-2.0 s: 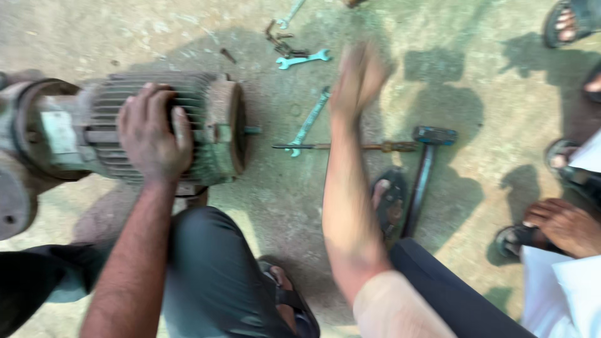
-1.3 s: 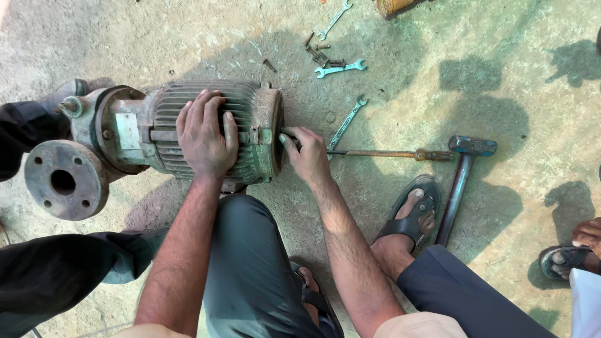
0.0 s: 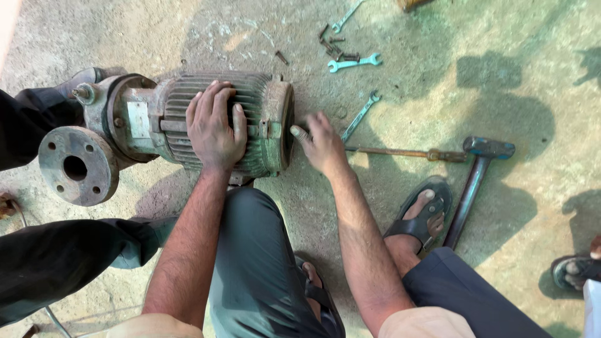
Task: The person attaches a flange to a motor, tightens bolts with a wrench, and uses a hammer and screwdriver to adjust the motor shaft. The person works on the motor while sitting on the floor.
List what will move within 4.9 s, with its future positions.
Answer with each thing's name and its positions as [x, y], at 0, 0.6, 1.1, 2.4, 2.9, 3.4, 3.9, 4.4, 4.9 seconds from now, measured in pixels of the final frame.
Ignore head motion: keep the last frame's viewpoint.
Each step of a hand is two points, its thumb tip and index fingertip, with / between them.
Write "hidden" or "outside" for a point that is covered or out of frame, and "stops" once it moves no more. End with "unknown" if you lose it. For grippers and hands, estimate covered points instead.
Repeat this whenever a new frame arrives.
left hand: [238, 107]/[231, 91] [240, 114]/[228, 97] [234, 118]/[222, 103] [244, 115]/[237, 99] [242, 120]/[234, 104] [248, 121]/[241, 105] [245, 115]/[239, 99] [244, 113]/[239, 99] [243, 118]/[238, 102]
right hand: [300, 138]/[305, 120] [301, 135]/[308, 118] [301, 129]/[305, 116] [326, 117]/[327, 109] [304, 124]/[305, 117] [302, 129]/[304, 119] [300, 121]/[303, 118] [300, 123]/[300, 119] [302, 124]/[306, 110]

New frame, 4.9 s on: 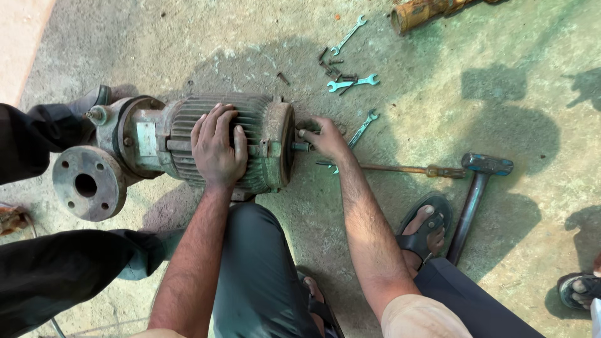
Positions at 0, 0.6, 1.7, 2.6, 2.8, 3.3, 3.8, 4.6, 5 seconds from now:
left hand: [238, 127]/[233, 112] [237, 127]/[233, 112] [232, 135]/[223, 119] [229, 138]/[219, 123] [228, 138]/[218, 122] [230, 137]/[221, 122] [232, 138]/[222, 121] [236, 136]/[229, 120] [235, 134]/[231, 117]

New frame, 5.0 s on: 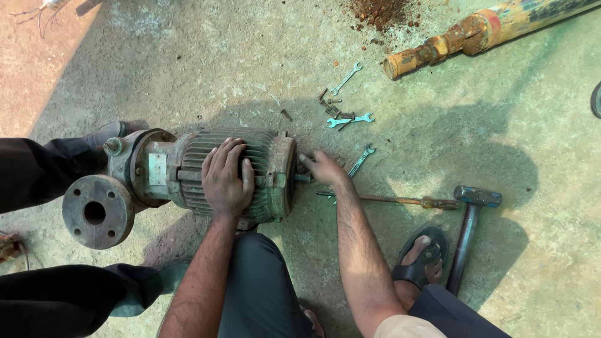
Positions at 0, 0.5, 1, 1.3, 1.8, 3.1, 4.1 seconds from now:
dark rusty bolt: hidden [307, 155] [324, 152] [334, 125] stops
right hand: [302, 160]/[308, 155] [305, 158]/[308, 151] [334, 148]/[333, 155] [329, 175]/[328, 175] [305, 187]/[305, 176] [303, 189]/[318, 172] [308, 181]/[314, 173]

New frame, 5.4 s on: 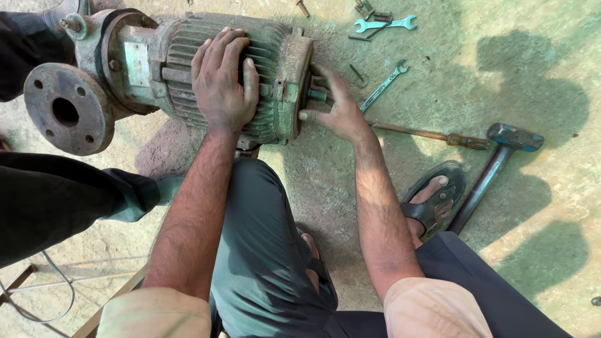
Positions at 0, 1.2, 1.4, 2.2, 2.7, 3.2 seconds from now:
dark round bearing cover: [309, 93] [413, 63] [428, 8] stops
blue-headed sledge hammer: [492, 169] [492, 169] [492, 169] [502, 158] [555, 150] hidden
left hand: [246, 60]/[243, 41] [248, 60]/[245, 40] [250, 57]/[246, 38] [242, 59]/[236, 40] [260, 73]/[241, 43] [225, 76]/[204, 39]
right hand: [299, 118]/[318, 62] [444, 78]/[442, 64] [466, 79]/[472, 71] [484, 167]/[513, 173] outside [414, 151]/[407, 134]

